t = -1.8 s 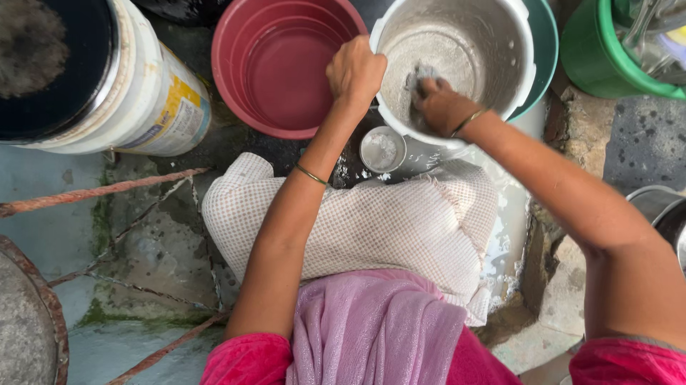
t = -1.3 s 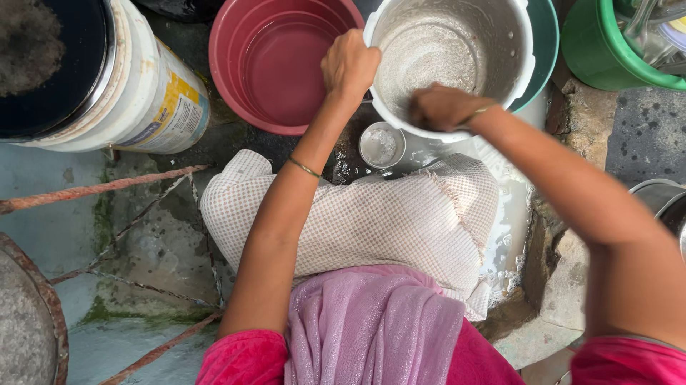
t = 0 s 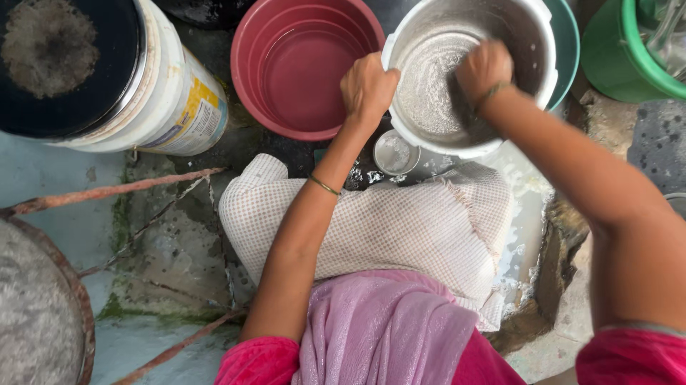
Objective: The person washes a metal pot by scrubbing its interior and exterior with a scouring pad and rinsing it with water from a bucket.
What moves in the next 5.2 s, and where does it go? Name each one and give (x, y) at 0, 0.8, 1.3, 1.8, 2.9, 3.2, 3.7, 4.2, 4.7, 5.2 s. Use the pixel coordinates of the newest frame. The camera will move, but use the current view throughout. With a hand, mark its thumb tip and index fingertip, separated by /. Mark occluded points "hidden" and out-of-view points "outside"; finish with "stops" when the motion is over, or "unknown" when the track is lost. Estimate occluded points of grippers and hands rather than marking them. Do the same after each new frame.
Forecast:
aluminium pressure cooker pot: (469, 71) (470, 81) (480, 83) (476, 90) (484, 113) (481, 100) (491, 95) (494, 95) (488, 105) (491, 103)
grey steel scouring pad: (467, 77) (410, 119) (488, 61) (434, 69) (449, 127) (464, 69) (464, 57) (484, 68) (427, 90) (481, 64)
left hand: (390, 74)/(387, 69) (392, 79)/(384, 77) (402, 85)/(394, 86) (404, 85)/(392, 84) (412, 105)/(402, 101) (413, 94)/(409, 91) (417, 91)/(409, 89) (418, 92)/(411, 94) (415, 105)/(410, 97) (421, 106)/(415, 98)
right hand: (470, 81)/(477, 79) (417, 130)/(403, 125) (472, 81)/(481, 77) (431, 96)/(426, 77) (449, 138)/(450, 131) (461, 91)/(461, 85) (464, 76)/(464, 71) (476, 77)/(481, 77) (429, 103)/(431, 94) (462, 81)/(467, 74)

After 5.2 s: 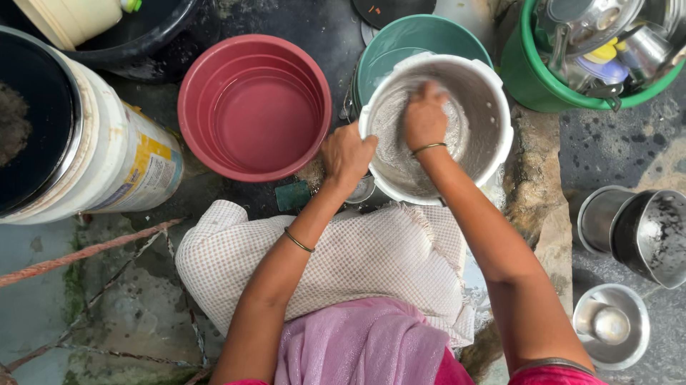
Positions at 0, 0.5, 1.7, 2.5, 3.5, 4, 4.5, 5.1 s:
aluminium pressure cooker pot: (435, 128) (437, 127) (397, 100) (395, 96) (291, 61) (312, 57) (310, 46) (310, 27)
grey steel scouring pad: (424, 94) (457, 121) (420, 54) (403, 98) (358, 185) stops
left hand: (373, 138)/(368, 132) (372, 110)/(373, 102) (347, 80)/(350, 37) (335, 92)/(326, 52) (230, 79)/(224, 61) (263, 40)/(252, 23) (249, 30)/(248, 26) (260, 49)/(254, 32)
right hand: (409, 111)/(413, 104) (450, 152)/(459, 145) (413, 95)/(414, 86) (383, 112)/(383, 93) (431, 96)/(430, 85) (409, 51)/(391, 48) (450, 62)/(440, 55) (285, 49)/(276, 41)

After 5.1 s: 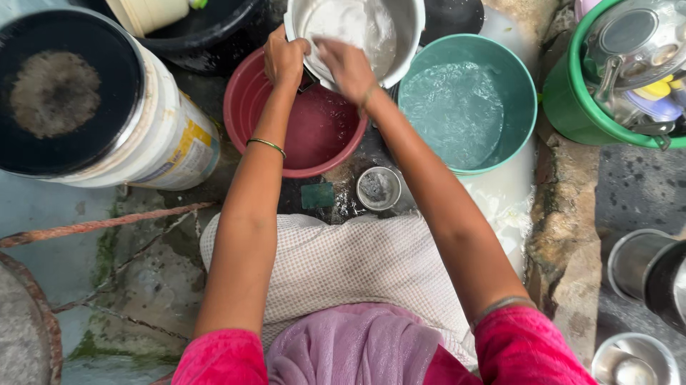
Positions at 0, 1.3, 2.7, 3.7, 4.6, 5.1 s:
aluminium pressure cooker pot: (355, 32) (386, 12) (355, 55) (395, 87) (435, 104) (453, 105)
grey steel scouring pad: (376, 187) (376, 187) (395, 180) (446, 110) (413, 61) (450, 64)
left hand: (305, 48)/(302, 32) (373, 23)/(404, 25) (290, 73)/(283, 68) (343, 64)/(337, 59) (368, 101)/(376, 47) (387, 110)/(397, 57)
right hand: (328, 51)/(321, 43) (404, 151)/(420, 153) (384, 183)/(388, 176) (444, 127)/(449, 112) (406, 67)/(401, 56) (429, 79)/(428, 66)

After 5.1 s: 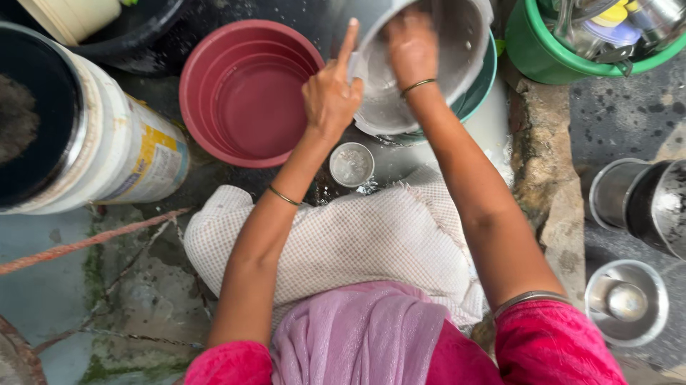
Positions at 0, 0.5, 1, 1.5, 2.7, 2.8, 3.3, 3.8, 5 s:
aluminium pressure cooker pot: (416, 62) (404, 69) (390, 64) (377, 64) (359, 55) (359, 53) (363, 42) (370, 38) (349, 33)
grey steel scouring pad: (407, 21) (431, 28) (398, 100) (382, 120) (398, 60) (383, 73) (350, 105) hidden hidden
left hand: (350, 79)/(349, 20) (332, 87)/(326, 35) (324, 74)/(319, 68) (309, 56)/(303, 52) (375, 25)/(375, 22) (375, 23)/(374, 21) (381, 21)/(379, 14) (407, 13)/outside unknown
right hand: (389, 41)/(386, 27) (407, 43)/(410, 35) (369, 114)/(376, 103) (375, 140)/(367, 119) (375, 96)/(368, 81) (372, 94)/(363, 81) (343, 100)/(343, 77) (390, 33)/(400, 17) (355, 64)/(360, 43)

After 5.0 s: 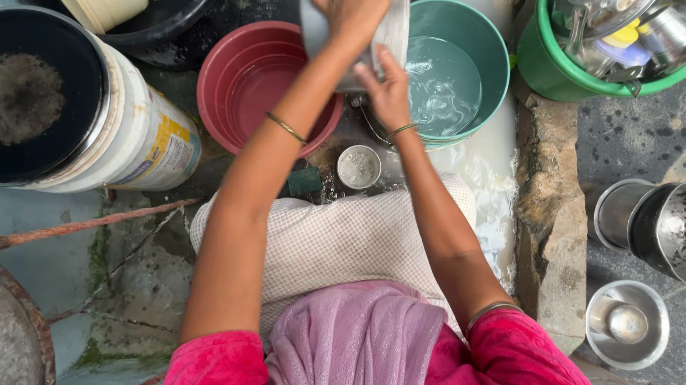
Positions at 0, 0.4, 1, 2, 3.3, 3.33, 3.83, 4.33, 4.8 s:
aluminium pressure cooker pot: (356, 37) (412, 61) (392, 55) (344, 89) (340, 79) (342, 80) (358, 80) (375, 76) (393, 74)
grey steel scouring pad: hidden hidden (526, 26) (383, 48) (384, 12) (385, 8) (408, 13) (406, 11) (409, 2)
right hand: (359, 67)/(365, 48) (476, 45)/(475, 64) (541, 5)/(529, 8) (381, 45)/(382, 35) (375, 8)/outside (375, 6)/outside (396, 24)/(403, 19) (383, 37)/(389, 6) (381, 19)/outside

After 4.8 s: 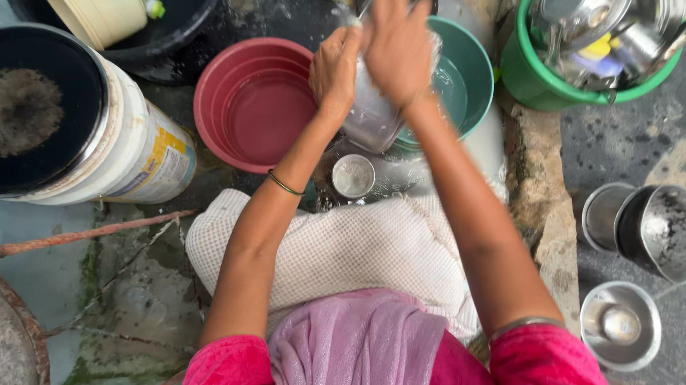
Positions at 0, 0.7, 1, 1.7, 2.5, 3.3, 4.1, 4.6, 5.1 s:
aluminium pressure cooker pot: (384, 81) (359, 80) (356, 45) (355, 59) (377, 100) (387, 93) (389, 98) (389, 88) (388, 83)
grey steel scouring pad: (397, 13) (421, 87) (421, 79) (422, 54) (368, 44) (354, 60) (357, 104) (377, 24) (368, 25)
left hand: (351, 26)/(360, 40) (307, 59)/(310, 69) (280, 56)/(298, 43) (306, 101)/(319, 91) (316, 98)/(332, 99) (324, 99)/(336, 103) (326, 100)/(337, 102) (323, 103)/(340, 106) (323, 109)/(336, 105)
right hand: (371, 30)/outside (418, 58)/(405, 58) (429, 63)/(426, 44) (417, 65)/(429, 46) (357, 48)/(357, 32) (340, 78)/(345, 62) (353, 116)/(353, 94) (370, 35)/(372, 22) (345, 48)/(356, 37)

